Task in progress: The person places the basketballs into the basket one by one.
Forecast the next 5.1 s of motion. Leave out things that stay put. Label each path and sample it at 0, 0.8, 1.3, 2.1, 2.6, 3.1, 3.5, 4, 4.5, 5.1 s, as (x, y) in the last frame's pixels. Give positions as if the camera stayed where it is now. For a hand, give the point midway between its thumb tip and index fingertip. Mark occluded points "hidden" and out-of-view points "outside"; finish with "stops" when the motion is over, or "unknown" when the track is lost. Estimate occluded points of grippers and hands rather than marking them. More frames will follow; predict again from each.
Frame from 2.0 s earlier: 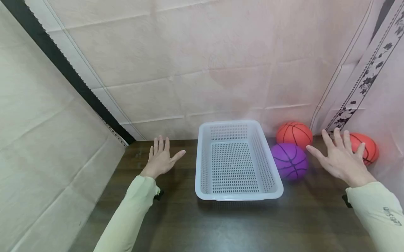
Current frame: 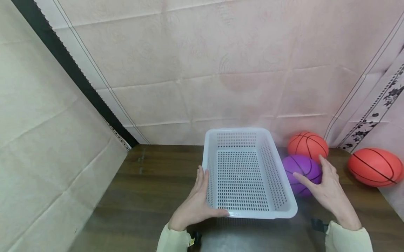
purple basketball: (302, 174) (299, 173) (300, 173) (306, 171) (309, 166) (308, 163) (311, 161) (312, 159) (310, 158) (306, 158)
right hand: (308, 164) (303, 167) (302, 169) (311, 166) (316, 162) (316, 160) (318, 159) (320, 158) (318, 160) (312, 160)

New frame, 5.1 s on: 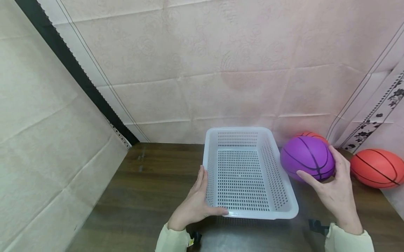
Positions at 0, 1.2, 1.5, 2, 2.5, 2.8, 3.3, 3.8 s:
purple basketball: (307, 158) (303, 159) (303, 159) (301, 159) (299, 160) (298, 160) (296, 160) (293, 160)
right hand: (314, 160) (309, 161) (308, 162) (306, 162) (303, 164) (302, 164) stops

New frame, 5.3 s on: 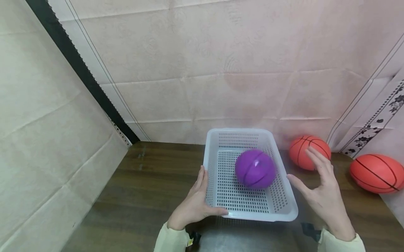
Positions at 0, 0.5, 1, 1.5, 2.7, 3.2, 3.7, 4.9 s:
red basketball: (309, 152) (309, 152) (309, 152) (309, 152) (309, 152) (309, 152) hidden (299, 155)
right hand: (296, 165) (309, 161) (324, 165) (321, 165) (311, 167) (306, 166) unknown

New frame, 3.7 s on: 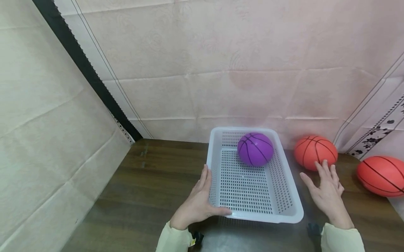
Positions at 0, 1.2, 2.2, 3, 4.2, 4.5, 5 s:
red basketball: hidden (312, 158) (315, 164) (321, 171) (323, 176) stops

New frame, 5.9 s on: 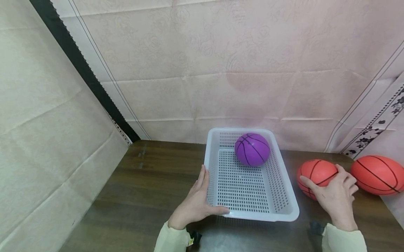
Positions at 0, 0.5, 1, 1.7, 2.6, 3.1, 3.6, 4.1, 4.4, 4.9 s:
red basketball: (319, 178) (320, 178) (324, 172) (327, 166) (325, 162) (323, 161) (313, 162) (310, 162) (308, 162) (306, 162)
right hand: (321, 172) (323, 171) (327, 166) (331, 162) (332, 161) (329, 161) (319, 162) (316, 162) (314, 163) (311, 163)

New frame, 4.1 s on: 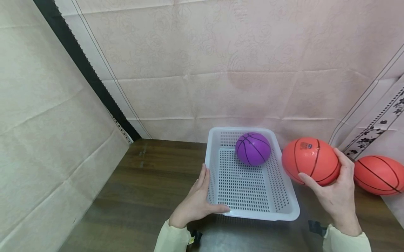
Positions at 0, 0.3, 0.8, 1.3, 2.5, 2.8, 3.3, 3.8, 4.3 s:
red basketball: (311, 162) (310, 162) (307, 162) (306, 162) (294, 164) (290, 165) (285, 168) (279, 171) (274, 173)
right hand: (317, 162) (315, 162) (312, 162) (310, 162) (299, 165) (294, 166) (287, 167) (281, 169) (274, 171)

